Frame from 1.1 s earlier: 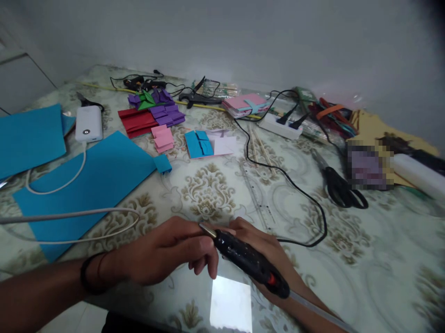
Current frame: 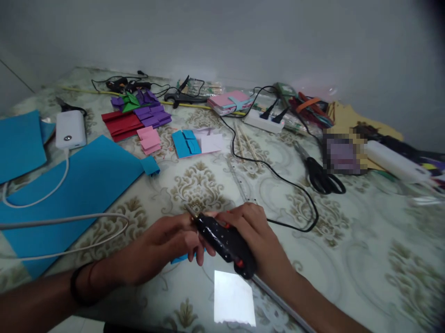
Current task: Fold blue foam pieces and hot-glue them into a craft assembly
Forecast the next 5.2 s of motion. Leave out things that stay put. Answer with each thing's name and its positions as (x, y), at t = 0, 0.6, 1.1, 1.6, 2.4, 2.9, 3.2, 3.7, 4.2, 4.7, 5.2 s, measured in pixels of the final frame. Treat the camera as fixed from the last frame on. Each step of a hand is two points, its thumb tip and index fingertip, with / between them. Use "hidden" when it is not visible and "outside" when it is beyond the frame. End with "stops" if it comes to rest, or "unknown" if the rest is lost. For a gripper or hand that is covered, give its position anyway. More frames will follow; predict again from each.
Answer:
black hot glue gun with orange trigger: (224, 244) (199, 237) (196, 239) (207, 240) (235, 232) (232, 238) (231, 240) (225, 238) (208, 239) (191, 220) (179, 207)
large black-handled scissors: (316, 171) (316, 171) (316, 171) (316, 171) (316, 171) (316, 171) (316, 171) (316, 171) (314, 162) (312, 174) (292, 173)
left hand: (204, 233)/(204, 257) (200, 221)/(196, 237) (198, 220)/(192, 236) (211, 252)/(207, 248) (205, 273)/(211, 233) (206, 284)/(201, 295) (202, 279)/(203, 288) (207, 272)/(198, 282) (205, 258)/(198, 266) (194, 231)/(205, 233) (193, 228)/(195, 215)
right hand: (223, 230)/(213, 220) (213, 247)/(205, 225) (207, 252)/(198, 228) (212, 240)/(210, 235) (238, 212)/(243, 221) (242, 220)/(224, 216) (238, 223)/(224, 219) (236, 224)/(219, 216) (311, 172)/(301, 168) (315, 186)/(319, 184) (292, 190)/(284, 196)

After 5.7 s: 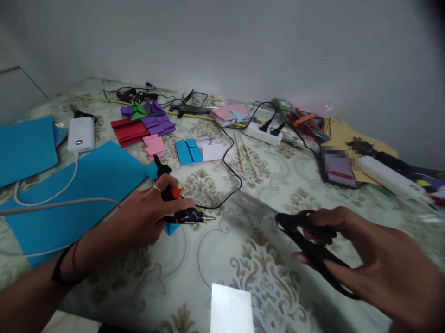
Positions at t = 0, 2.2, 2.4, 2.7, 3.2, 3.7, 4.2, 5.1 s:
black hot glue gun with orange trigger: (177, 207) hidden (162, 200) (161, 197) (164, 197) (169, 196) (170, 201) (172, 204)
large black-handled scissors: (292, 227) (246, 237) (244, 237) (253, 237) (272, 208) (297, 182) (306, 183) (303, 182)
right hand: (292, 243)/(305, 226) (270, 241)/(267, 242) (265, 243)/(265, 243) (252, 253)/(271, 252) (283, 228)/(277, 233) (289, 189)/(294, 206) (288, 185)/(307, 198) (283, 186)/(301, 197)

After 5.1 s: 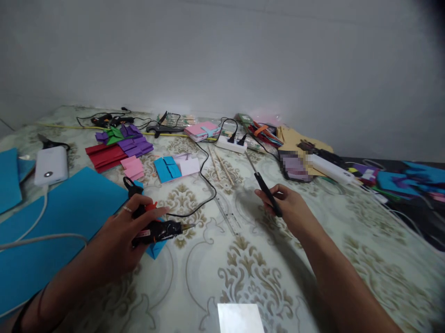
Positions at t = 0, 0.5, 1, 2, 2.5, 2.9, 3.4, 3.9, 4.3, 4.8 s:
black hot glue gun with orange trigger: (154, 226) (155, 227) (155, 228) (155, 226) (158, 231) (149, 216) (152, 213) (152, 214) (155, 218) (155, 218)
large black-handled scissors: (264, 187) (262, 188) (263, 187) (246, 193) (228, 209) (233, 201) (234, 203) (224, 215) stops
left hand: (142, 229)/(167, 211) (143, 230)/(167, 213) (140, 230)/(166, 213) (142, 229)/(168, 206) (139, 237)/(174, 206) (146, 220)/(155, 201) (153, 220)/(154, 199) (157, 221)/(156, 199) (159, 226)/(159, 202) (159, 226)/(159, 203)
right hand: (251, 192)/(269, 199) (250, 192)/(270, 198) (251, 191)/(269, 198) (252, 203)/(258, 199) (244, 215)/(240, 211) (238, 211)/(245, 204) (239, 213)/(244, 204) (239, 219)/(235, 213) (238, 214)/(236, 213) (241, 213)/(240, 217)

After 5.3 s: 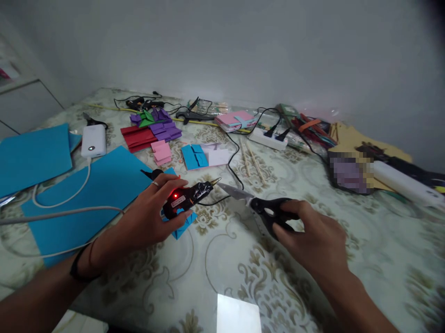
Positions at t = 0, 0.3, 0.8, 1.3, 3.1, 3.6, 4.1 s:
black hot glue gun with orange trigger: (181, 199) (181, 199) (182, 199) (182, 199) hidden (178, 191) (192, 213)
large black-handled scissors: (261, 206) (256, 209) (255, 209) (260, 207) (264, 202) (275, 206) (246, 215)
small folded blue foam piece: (170, 173) (170, 173) (170, 173) (170, 173) hidden (186, 176) (186, 176)
right hand: (280, 215)/(278, 211) (277, 216)/(272, 212) (275, 212)/(274, 217) (279, 216)/(278, 215) (280, 217)/(280, 208) (288, 217)/(289, 208) (259, 230)/(261, 214)

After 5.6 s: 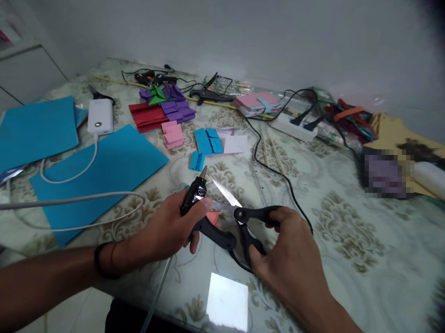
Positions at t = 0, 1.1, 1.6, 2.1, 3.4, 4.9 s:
left hand: (214, 198)/(205, 216) (216, 199)/(208, 211) (214, 199)/(205, 215) (215, 198)/(204, 214) (217, 201)/(211, 200) (215, 198)/(207, 214)
right hand: (256, 237)/(261, 220) (258, 235)/(266, 215) (262, 238)/(267, 216) (267, 240)/(271, 221) (268, 237)/(276, 219) (265, 231)/(276, 226)

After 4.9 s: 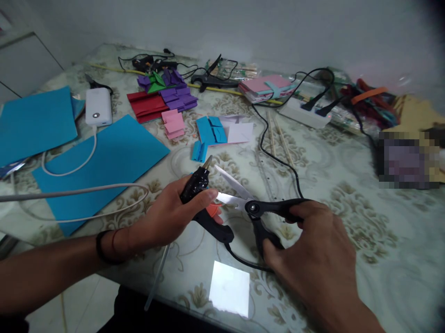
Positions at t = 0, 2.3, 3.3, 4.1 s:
black hot glue gun with orange trigger: (198, 194) (198, 196) (200, 203) (201, 205)
left hand: (218, 188)/(209, 206) (224, 196)/(210, 203) (214, 193)/(212, 207) (221, 200)/(212, 209)
right hand: (270, 222)/(283, 217) (271, 223)/(283, 206) unknown

